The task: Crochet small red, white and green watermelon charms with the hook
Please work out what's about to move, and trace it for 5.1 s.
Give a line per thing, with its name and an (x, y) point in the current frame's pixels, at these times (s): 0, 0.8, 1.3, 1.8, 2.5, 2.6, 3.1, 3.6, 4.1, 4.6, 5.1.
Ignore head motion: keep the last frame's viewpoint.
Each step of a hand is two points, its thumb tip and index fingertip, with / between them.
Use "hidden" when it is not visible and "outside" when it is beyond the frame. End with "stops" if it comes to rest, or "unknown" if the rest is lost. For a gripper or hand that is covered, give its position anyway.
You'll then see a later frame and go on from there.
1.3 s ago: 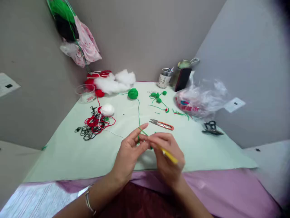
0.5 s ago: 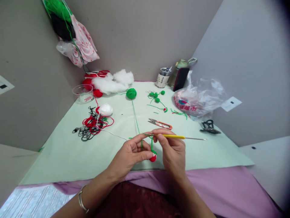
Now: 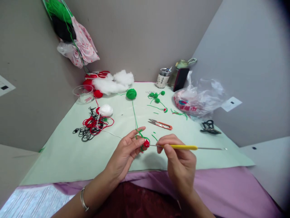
yellow-handled crochet hook: (183, 147) (174, 166) (175, 144) (172, 140) (173, 141) (173, 141) (176, 144) (172, 144) (178, 149) (179, 157) (179, 153)
crocheted watermelon charm: (146, 144) (147, 143) (151, 144) (151, 146) (148, 148) (148, 149) (149, 150) (148, 152) (149, 147) stops
left hand: (148, 137)/(145, 127) (146, 136)/(143, 127) (150, 142)/(147, 131) (153, 147)/(150, 133) (151, 149)/(142, 124) (152, 150)/(143, 124) (152, 153)/(141, 123) (154, 158)/(138, 121) (152, 150)/(139, 123) (147, 141)/(145, 128) (145, 142)/(141, 128)
right hand: (165, 144)/(160, 145) (155, 148)/(150, 145) (159, 141)/(157, 141) (160, 141)/(156, 141) (160, 142)/(156, 144) (159, 143)/(154, 145) (158, 146)/(154, 148) (158, 146)/(154, 148) (160, 145)/(157, 146) (160, 149)/(158, 148) (162, 147)/(159, 147)

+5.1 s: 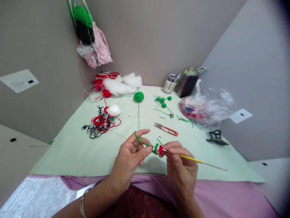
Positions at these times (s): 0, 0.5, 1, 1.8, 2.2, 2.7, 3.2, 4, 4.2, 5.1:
yellow-handled crochet hook: (189, 159) (189, 157) (191, 156) (190, 157) (191, 158) (190, 157) (191, 162) (185, 153) (181, 149) (185, 152)
left hand: (155, 144)/(150, 130) (155, 144)/(150, 132) (155, 143)/(151, 144) (155, 144)/(152, 146) (155, 143)/(152, 145) (155, 144)/(152, 146) (156, 145)/(152, 147) (161, 151)/(152, 137) (163, 151)/(152, 133) (158, 146)/(149, 131)

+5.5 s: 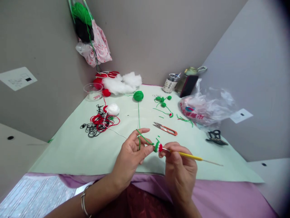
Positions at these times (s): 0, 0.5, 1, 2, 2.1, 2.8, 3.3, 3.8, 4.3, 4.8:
yellow-handled crochet hook: (189, 156) (190, 155) (189, 155) (188, 155) (188, 155) (180, 152) (178, 144) (183, 122) (176, 97) (168, 103)
crocheted watermelon charm: (158, 147) (159, 147) (159, 147) (158, 147) (158, 147) (159, 151) (155, 143) (157, 124) (153, 108) (155, 110)
left hand: (157, 143)/(149, 130) (157, 145)/(152, 145) (156, 146)/(152, 145) (158, 146)/(152, 146) (158, 146)/(152, 146) (163, 151)/(155, 138) (155, 139)/(153, 125) (162, 123)/(150, 109) (156, 107)/(152, 103) (157, 110)/(155, 113)
right hand: (173, 149)/(170, 149) (173, 149)/(169, 148) (173, 149)/(170, 148) (171, 149)/(168, 149) (172, 149)/(169, 149) (166, 148)/(162, 149) (164, 139)/(159, 141) (165, 119)/(160, 121) (167, 98)/(163, 104) (163, 104)/(159, 108)

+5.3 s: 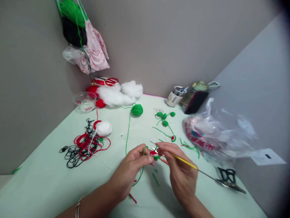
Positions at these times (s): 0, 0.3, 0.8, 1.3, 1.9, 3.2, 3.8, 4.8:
yellow-handled crochet hook: (185, 162) (193, 174) (196, 179) (164, 179) (144, 146) outside outside outside
crocheted watermelon charm: (155, 156) (149, 162) (158, 182) (136, 177) (129, 149) (169, 208) (180, 213) outside
orange thread snips: (162, 159) (162, 159) (162, 159) (161, 154) (160, 148) hidden hidden hidden
left hand: (157, 157)/(150, 159) (165, 172)/(157, 165) (169, 171)/(164, 173) (151, 160)/(143, 171) (137, 134)/(136, 142) (176, 200)/(167, 199) (182, 211)/(171, 197) outside/(175, 217)
right hand: (164, 151)/(159, 150) (167, 159)/(162, 161) (170, 166)/(163, 166) (152, 176)/(145, 164) (165, 151)/(156, 150) (179, 203)/(170, 201) (184, 209)/(186, 205) outside

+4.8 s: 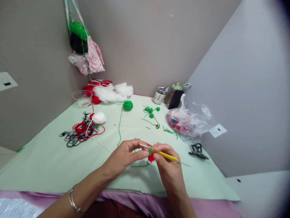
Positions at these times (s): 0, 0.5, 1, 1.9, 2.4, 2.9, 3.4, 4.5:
yellow-handled crochet hook: (167, 156) (166, 150) (160, 150) (142, 159) (146, 162) (152, 163) (160, 157) (174, 174)
crocheted watermelon charm: (151, 158) (156, 158) (145, 156) (137, 157) (132, 157) (136, 160) (146, 150) (143, 152)
left hand: (150, 152)/(149, 153) (147, 145)/(144, 146) (136, 136)/(136, 142) (125, 128)/(127, 126) (130, 123)/(133, 125) (141, 132)/(145, 135) (146, 153)/(145, 153) (145, 147)/(144, 147)
right hand: (154, 154)/(155, 153) (157, 152)/(158, 153) (148, 151)/(150, 151) (127, 161)/(131, 153) (131, 158)/(132, 156) (136, 155)/(135, 159) (147, 146)/(142, 147) (158, 158)/(147, 160)

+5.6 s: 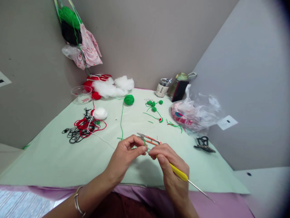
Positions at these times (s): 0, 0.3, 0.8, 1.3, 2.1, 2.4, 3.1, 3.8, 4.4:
yellow-handled crochet hook: (178, 173) (180, 174) (181, 175) (182, 176) (186, 174) (186, 174) (185, 174) (172, 182) (185, 169)
left hand: (151, 146)/(144, 148) (150, 146)/(144, 149) (150, 146)/(143, 149) (149, 149)/(144, 152) (151, 152)/(145, 154) (151, 151)/(146, 153) (149, 151)/(145, 155) (150, 151)/(145, 148) (152, 149)/(147, 145)
right hand: (157, 152)/(148, 157) (159, 154)/(149, 159) (159, 154)/(150, 159) (159, 154)/(150, 162) (165, 154)/(155, 163) (165, 154)/(154, 163) (164, 153)/(155, 163) (155, 156)/(146, 160) (166, 147)/(158, 159)

